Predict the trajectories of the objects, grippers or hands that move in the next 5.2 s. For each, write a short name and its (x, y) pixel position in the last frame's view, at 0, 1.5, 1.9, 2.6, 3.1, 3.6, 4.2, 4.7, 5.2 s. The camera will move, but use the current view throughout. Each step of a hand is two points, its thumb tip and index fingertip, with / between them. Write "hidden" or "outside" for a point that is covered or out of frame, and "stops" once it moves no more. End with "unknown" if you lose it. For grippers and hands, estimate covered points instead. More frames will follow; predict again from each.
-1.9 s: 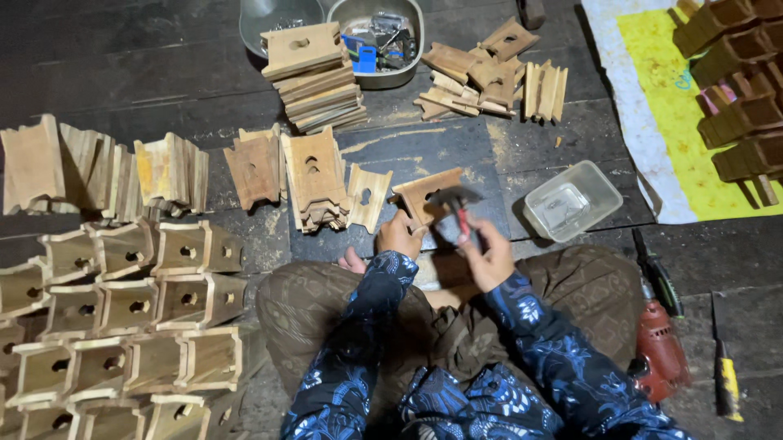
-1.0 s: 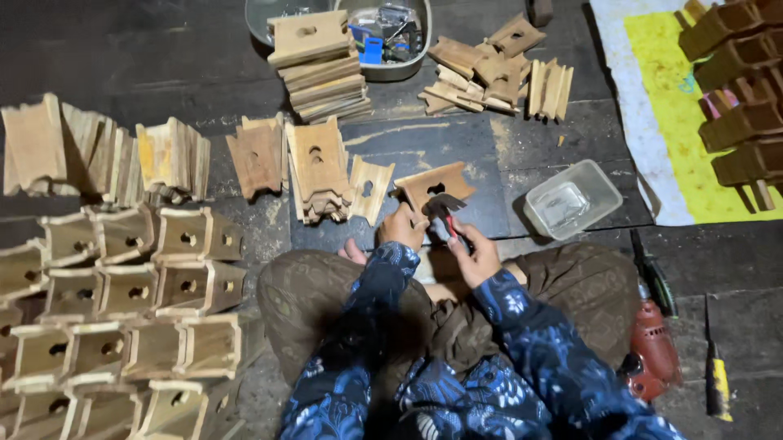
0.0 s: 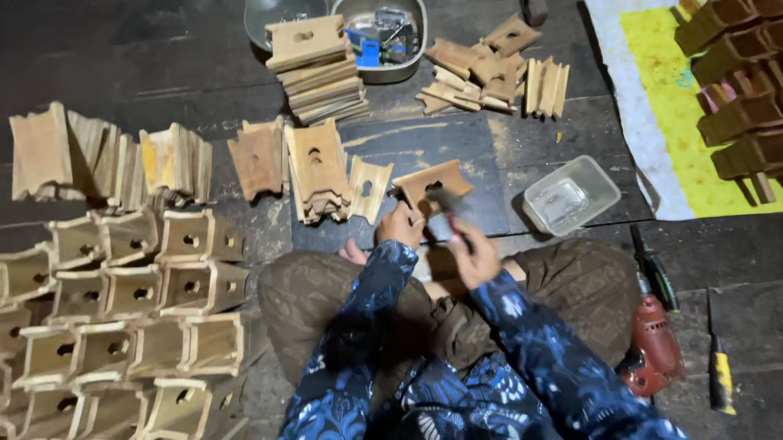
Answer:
claw hammer with red and black handle: (451, 220) (466, 230) (466, 230) (466, 230) (466, 230) (466, 230) (466, 230) hidden hidden
left hand: (419, 223)/(411, 221) outside outside (481, 357)/(475, 343) (465, 329)/(462, 320) (466, 326)/(463, 317) (439, 222)/(424, 188) (425, 222)/(413, 180) (423, 219)/(413, 178)
right hand: (457, 239)/(460, 228) (546, 201)/(545, 199) (544, 200)/(541, 197) (544, 200)/(544, 194) (549, 207)/(548, 204) (540, 219)/(542, 205) (542, 191)/(530, 183) (445, 202)/(443, 194) (447, 201)/(446, 197)

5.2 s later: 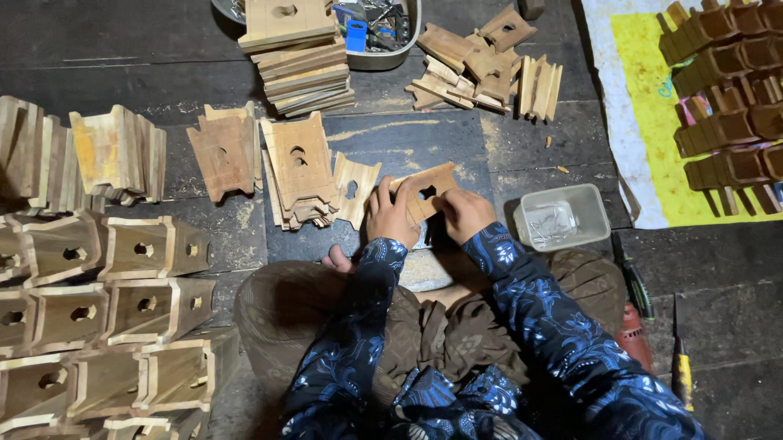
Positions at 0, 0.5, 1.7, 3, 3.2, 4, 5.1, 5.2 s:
claw hammer with red and black handle: hidden hidden (458, 231) (478, 220) (472, 221) (492, 213) (487, 223) (465, 225)
left hand: (418, 228)/(410, 182) (418, 228)/(410, 182) (441, 222)/(429, 195) (436, 211)/(434, 211) (436, 211)/(433, 210) (438, 217)/(429, 201) (437, 220)/(427, 203) (437, 224)/(428, 208)
right hand: (444, 208)/(444, 205) (433, 208)/(431, 206) (463, 241)/(465, 212) (479, 235)/(475, 214) (473, 237)/(470, 217) (489, 232)/(491, 216) (486, 237)/(483, 218) (474, 235)/(471, 219)

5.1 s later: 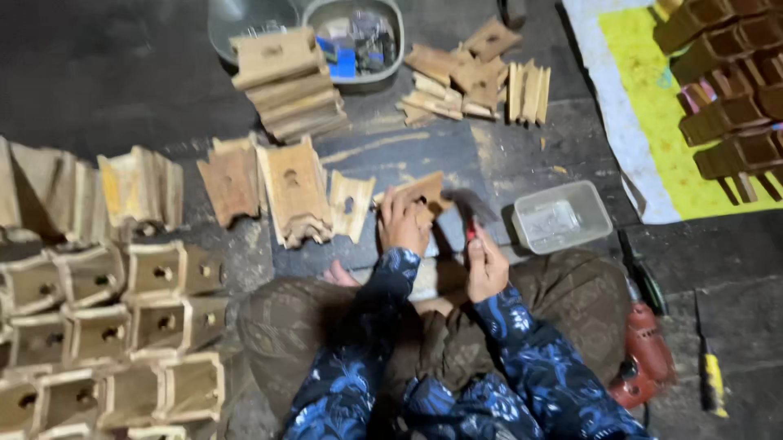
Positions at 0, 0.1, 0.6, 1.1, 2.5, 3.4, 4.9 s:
claw hammer with red and black handle: (471, 226) (451, 230) (455, 229) (477, 216) (485, 214) (488, 220) (488, 220)
partly assembled wooden box: (416, 199) (416, 197) (417, 197) (422, 215) (419, 241) (419, 241) (434, 244)
pale wooden panel with keyhole: (350, 205) (350, 205) (350, 205) (350, 205) (366, 228) (405, 208) (431, 221)
left hand: (428, 226)/(418, 211) (429, 231)/(419, 216) (427, 223)/(417, 205) (412, 214)/(395, 200) (393, 233)/(335, 204) (401, 209)/(384, 199) (416, 249)/(397, 220)
right hand: (472, 240)/(469, 222) (462, 239)/(458, 223) (464, 241)/(462, 232) (476, 233)/(479, 216) (476, 221)/(483, 198) (419, 254)/(435, 192) (455, 219)/(463, 228)

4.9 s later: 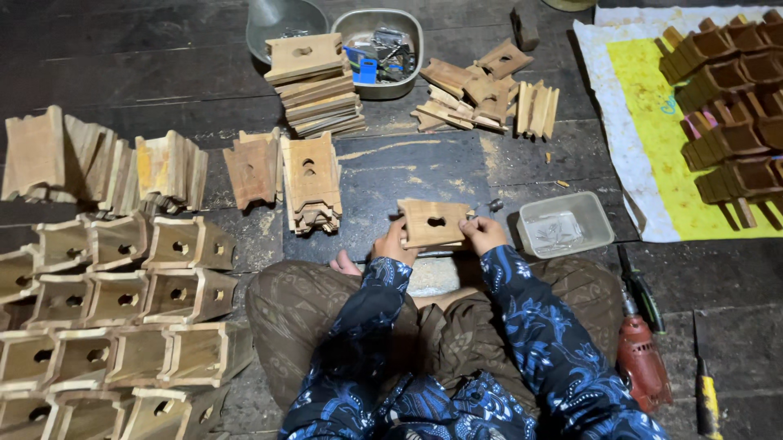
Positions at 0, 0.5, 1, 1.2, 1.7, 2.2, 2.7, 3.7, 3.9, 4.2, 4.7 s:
partly assembled wooden box: (437, 244) (425, 225) (429, 231) (427, 230) stops
pale wooden panel with keyhole: (436, 222) (427, 205) (427, 209) (425, 208) stops
left hand: (419, 247)/(403, 219) (418, 240)/(403, 211) (408, 233)/(398, 228) (408, 235)/(398, 228) (407, 234)/(394, 229) (401, 233)/(388, 226) (431, 238)/(429, 218) (428, 235)/(425, 224) stops
right hand: (459, 224)/(466, 234) (453, 204)/(459, 210) (522, 195)/(528, 189) (583, 195)/(587, 195) (541, 222)/(541, 219) (535, 231)/(537, 227) (538, 215)/(538, 214) (453, 224)/(450, 207) (450, 227)/(447, 210) (453, 228)/(449, 216) (448, 235)/(438, 220)

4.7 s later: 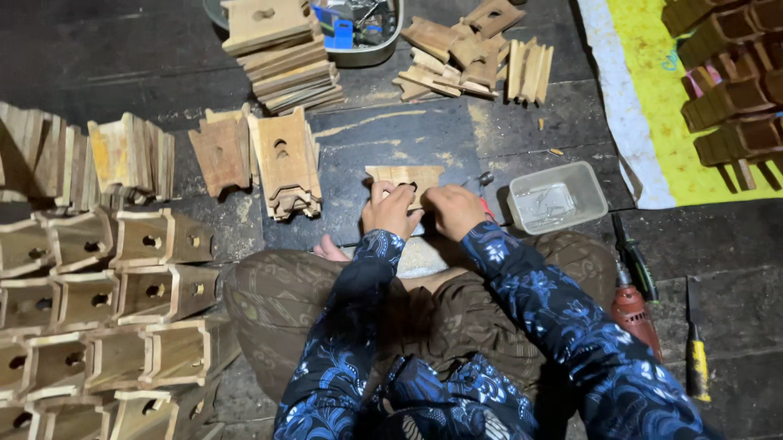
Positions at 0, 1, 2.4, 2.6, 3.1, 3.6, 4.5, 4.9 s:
claw hammer with red and black handle: (485, 203) (476, 195) (455, 213) (471, 203) (463, 205) (458, 209) (478, 203) (450, 210)
right hand: (437, 209)/(426, 195) (477, 210)/(483, 196) (466, 224)/(461, 208) (475, 216)/(472, 199) (468, 215)/(467, 198) (461, 219)/(454, 200) (472, 216)/(458, 223) (453, 219)/(452, 207)

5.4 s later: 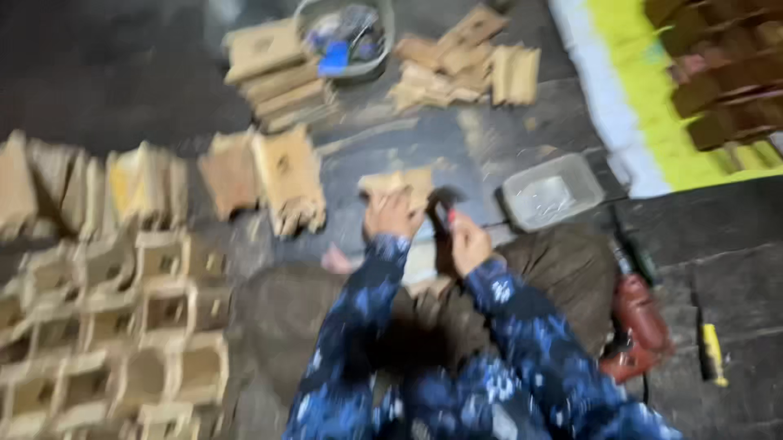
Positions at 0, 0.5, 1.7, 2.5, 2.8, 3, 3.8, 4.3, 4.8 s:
claw hammer with red and black handle: (449, 216) (472, 190) stops
partly assembled wooden box: (403, 202) (384, 223) (423, 197) (422, 196) (422, 194) (423, 194) (423, 196) (422, 196) (417, 198)
pale wooden panel with keyhole: (398, 189) (386, 209) (417, 189) stops
left hand: (421, 221)/(407, 214) (373, 224)/(371, 216) (408, 229)/(405, 184) (402, 226)/(399, 188) (399, 223)/(400, 187) (400, 223)/(402, 190) stops
right hand: (454, 229)/(454, 218) (470, 202)/(476, 182) (531, 199)/(541, 198) (541, 188)/(537, 181) (540, 184)/(532, 174) (537, 180)/(531, 168) (525, 176)/(520, 164) (423, 200)/(421, 198) (410, 213)/(410, 211)

